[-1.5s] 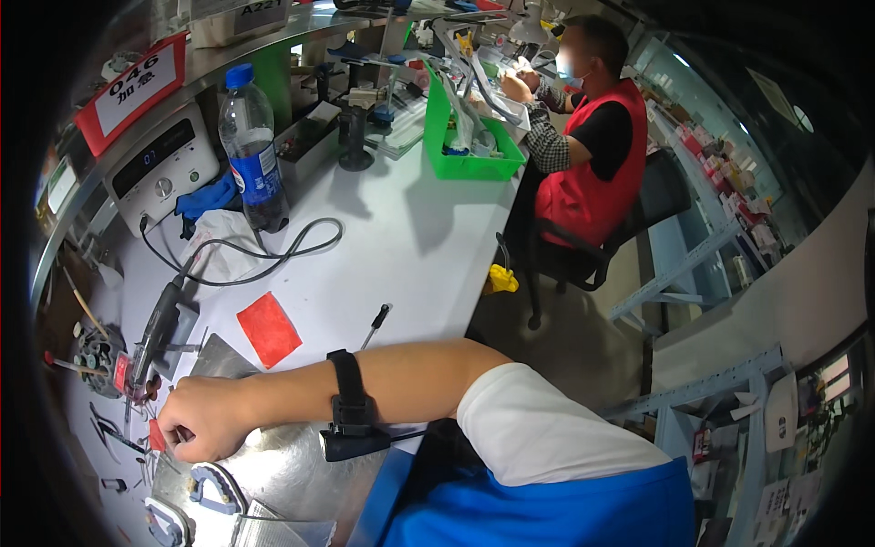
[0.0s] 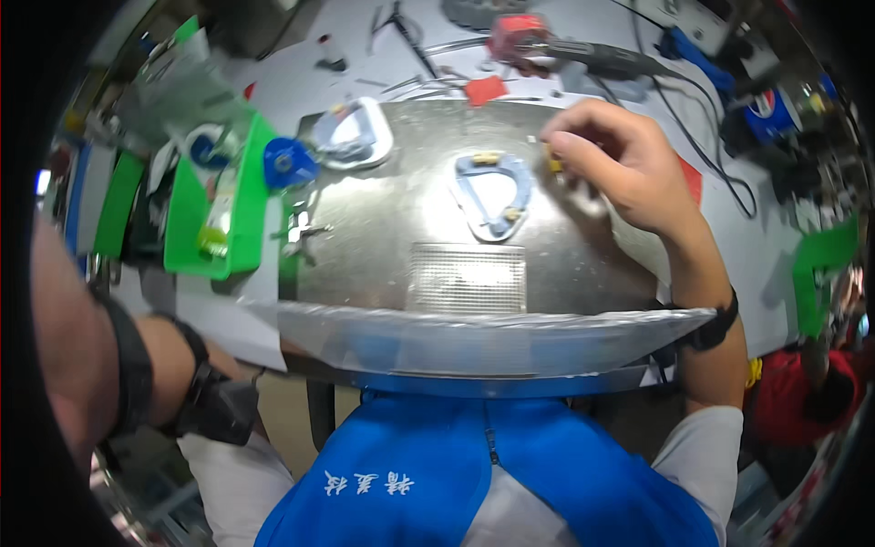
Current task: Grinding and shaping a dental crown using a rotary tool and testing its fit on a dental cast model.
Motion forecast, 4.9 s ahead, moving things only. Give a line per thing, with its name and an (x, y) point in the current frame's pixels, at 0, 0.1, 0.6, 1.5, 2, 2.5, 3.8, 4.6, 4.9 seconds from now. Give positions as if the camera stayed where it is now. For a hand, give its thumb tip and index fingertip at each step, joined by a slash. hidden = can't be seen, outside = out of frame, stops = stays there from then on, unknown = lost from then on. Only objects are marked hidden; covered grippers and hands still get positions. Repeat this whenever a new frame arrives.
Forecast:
small yellow screwdriver: (555, 163) (553, 162) (555, 168) hidden hidden hidden (553, 143) stops
left hand: (299, 312)/(337, 259) (343, 397)/(395, 343) (378, 431)/(440, 384) (468, 175)/(474, 155) (474, 170)/(472, 154) (473, 166)/(470, 154) (467, 170)/(470, 157) (471, 154)/(470, 153) (474, 160)/(470, 155)
right hand: (544, 144)/(536, 144) (556, 147)/(548, 147) (549, 151)/(543, 145) (516, 188)/(504, 152) (517, 192)/(504, 152) (503, 246)/(504, 144) (500, 253)/(505, 147) (502, 256)/(503, 156) (501, 255)/(504, 156)

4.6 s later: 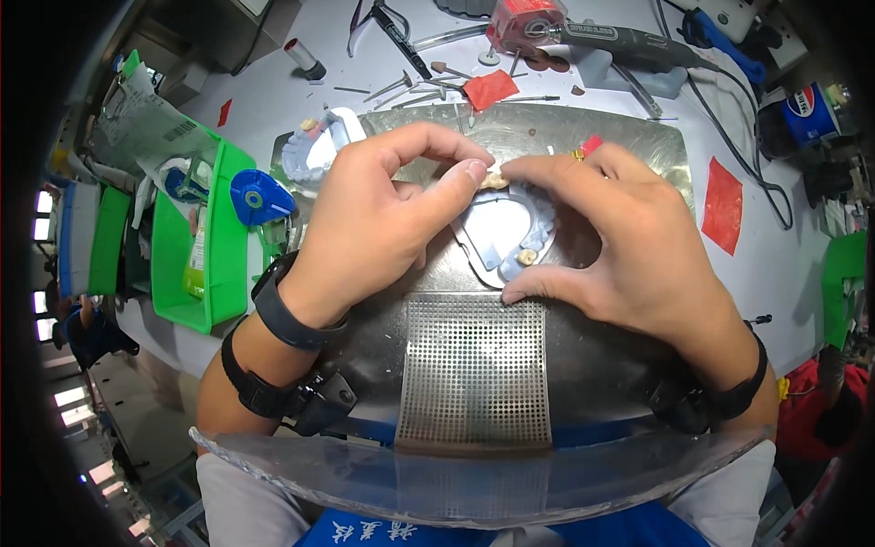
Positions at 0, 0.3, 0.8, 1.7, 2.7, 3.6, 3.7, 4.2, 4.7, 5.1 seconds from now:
blue dental cast with bridge abutments and molar crown: (503, 230) (505, 232) (514, 231) (502, 228) (482, 232) (496, 228) (495, 228) (501, 229) stops
left hand: (478, 172)/(478, 168) (482, 180)/(478, 171) (472, 188)/(476, 172) (467, 232)/(475, 146) (444, 212)/(492, 151) (490, 194)/(488, 172) (490, 190)/(485, 165) (476, 198)/(472, 166) (477, 194)/(467, 172) (478, 190)/(473, 169)
right hand: (520, 294)/(518, 173) (518, 294)/(520, 174) (522, 286)/(518, 144) (525, 290)/(527, 145) (525, 289)/(517, 114) (529, 275)/(508, 126) (530, 276)/(508, 130) (519, 277)/(510, 147) stops

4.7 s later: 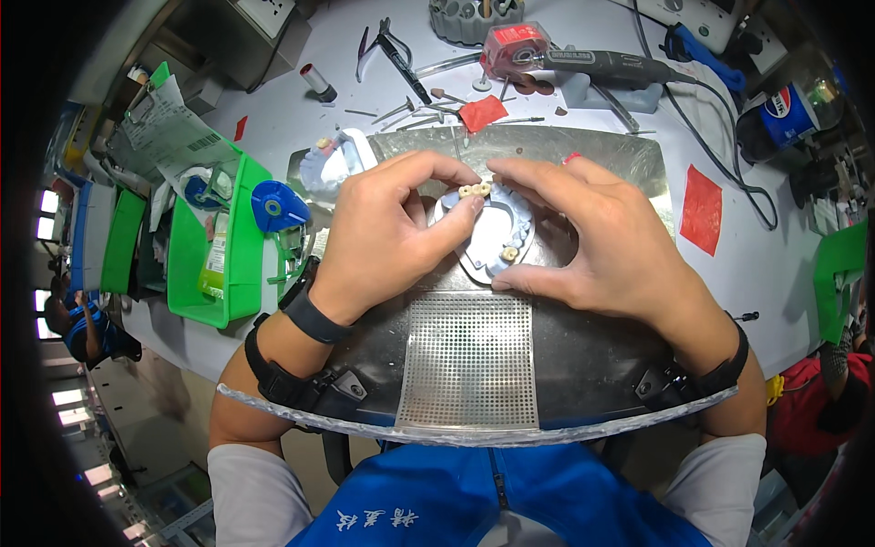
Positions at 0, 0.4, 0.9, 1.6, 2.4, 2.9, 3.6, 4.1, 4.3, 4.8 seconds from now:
ivory dental bridge: (474, 190) (475, 189) (475, 188) (478, 189) (438, 160) (436, 155) (445, 164) (474, 189) stops
left hand: (471, 206)/(463, 187) (472, 202)/(468, 184) (470, 199)/(471, 181) (473, 203)/(473, 178) (411, 158)/(446, 142) (397, 155)/(449, 132) (412, 164)/(457, 139) (465, 203)/(473, 177) (477, 200)/(484, 175) (461, 187)/(461, 174)
right hand: (511, 280)/(500, 164) (510, 282)/(500, 165) (511, 278)/(500, 158) (502, 274)/(507, 165) (511, 275)/(500, 145) (519, 280)/(504, 149) (508, 280)/(499, 146) stops

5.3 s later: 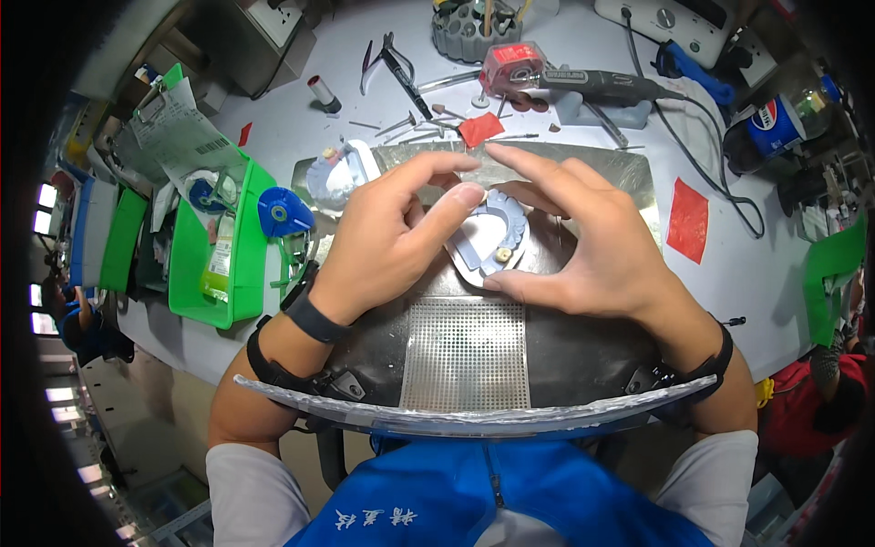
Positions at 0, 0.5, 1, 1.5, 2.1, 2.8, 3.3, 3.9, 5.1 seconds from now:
blue dental cast with bridge abutments and molar crown: (488, 237) (499, 269) (520, 258) (488, 225) (489, 229) (490, 239) (470, 241) (489, 239) (503, 208)
ivory dental bridge: (475, 204) (473, 210) (479, 229) (502, 206) (503, 208) (507, 221) (486, 226) (504, 223) (521, 189)
left hand: (472, 210)/(467, 172) (478, 272)/(490, 196) (475, 271)/(489, 211) (469, 248)/(485, 190) (474, 265)/(478, 192) (487, 264)/(487, 205) (496, 259)/(506, 205) (486, 263)/(483, 205) (480, 249)/(494, 160)
right hand: (505, 277)/(498, 144) (579, 316)/(520, 122) (595, 255)/(511, 129) (516, 256)/(514, 191) (512, 274)/(512, 194) (521, 273)/(527, 201) (530, 271)/(541, 197) (512, 278)/(516, 206) (532, 253)/(539, 147)

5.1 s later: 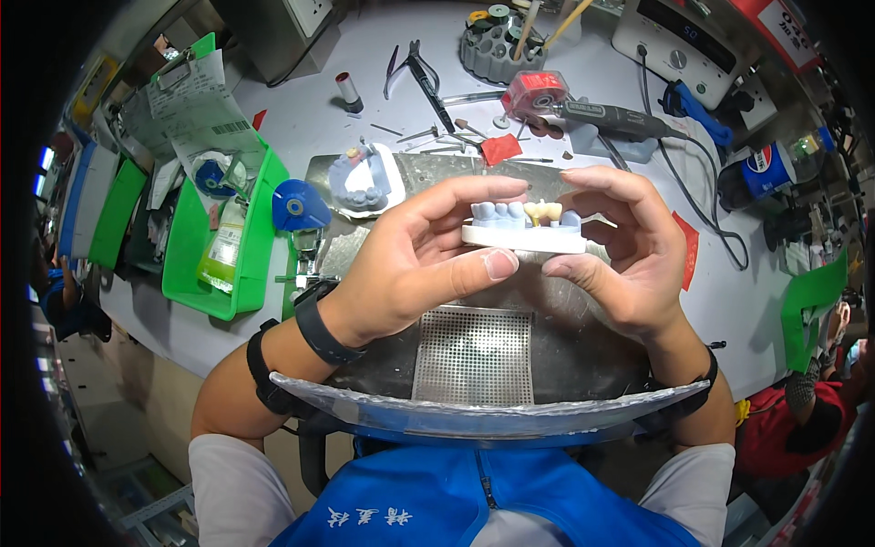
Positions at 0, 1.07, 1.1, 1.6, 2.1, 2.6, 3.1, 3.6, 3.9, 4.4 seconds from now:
blue dental cast with bridge abutments and molar crown: (525, 227) (501, 217) (500, 217) (504, 232) (502, 228) (492, 239) (497, 228) (368, 174) stops
blue dental cast with pink gum insert: (364, 179) (364, 179) (364, 179) (364, 179) (364, 179) (384, 179) (372, 143) (493, 256) (496, 259) (503, 259)
ivory dental bridge: (543, 212) (478, 209) (478, 209) (483, 208) (489, 207) (494, 206) (501, 194) (356, 148) stops
single ivory dental crown: (353, 153) (353, 153) (353, 153) (353, 153) (353, 153) (347, 133) (340, 108) (498, 211) (509, 217) (536, 192)
left hand: (506, 263)/(519, 182) (470, 246)/(492, 201) (469, 247)/(490, 202) (488, 269)/(503, 231) (500, 271)/(498, 242) (370, 157)/(362, 140) (352, 119)/(355, 90) (494, 229)/(493, 201) (507, 279)/(497, 193) (510, 285)/(497, 201)
right hand: (546, 271)/(564, 175) (553, 242)/(544, 183) (552, 246)/(540, 190) (557, 244)/(532, 215) (553, 255)/(534, 226) (527, 280)/(522, 244) (521, 273)/(538, 246) (545, 230)/(542, 202) (525, 237)/(523, 211) (545, 211)/(538, 189)

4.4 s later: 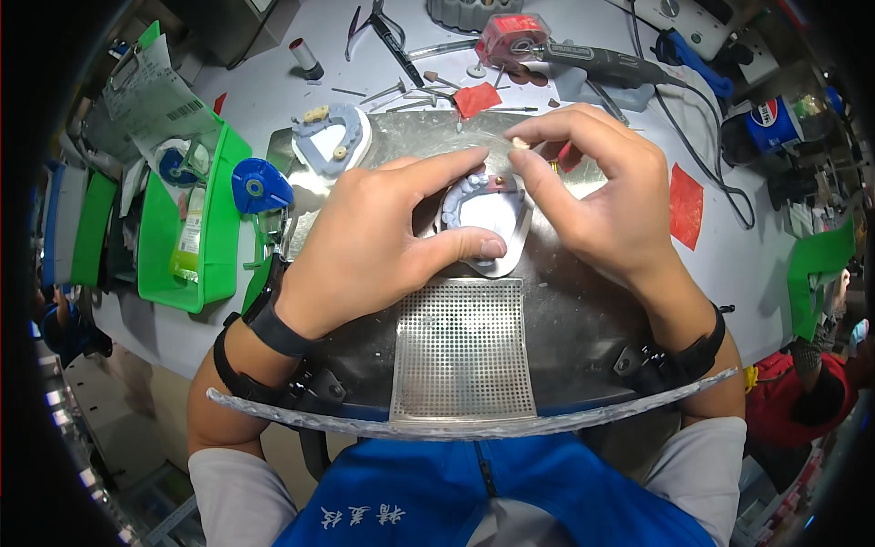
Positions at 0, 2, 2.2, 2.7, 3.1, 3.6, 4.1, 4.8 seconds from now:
blue dental cast with pink gum insert: (487, 222) (475, 176) (476, 173) (473, 173) (485, 163) (487, 166) (477, 175) (473, 182)
small yellow screwdriver: (554, 164) (544, 179) (523, 175) (488, 192) (520, 190) hidden hidden (491, 203)
left hand: (496, 251)/(475, 156) (461, 224)/(467, 191) (467, 224)/(465, 193) (467, 225)/(463, 202) (478, 224)/(479, 199) (483, 235)/(493, 191) (476, 229)/(489, 141) (461, 238)/(492, 166)
right hand: (531, 165)/(522, 139) (548, 190)/(530, 158) (520, 190)/(504, 164) (480, 207)/(495, 183) (505, 214)/(483, 197) (507, 217)/(465, 192) (487, 218)/(458, 157) (501, 215)/(453, 180)

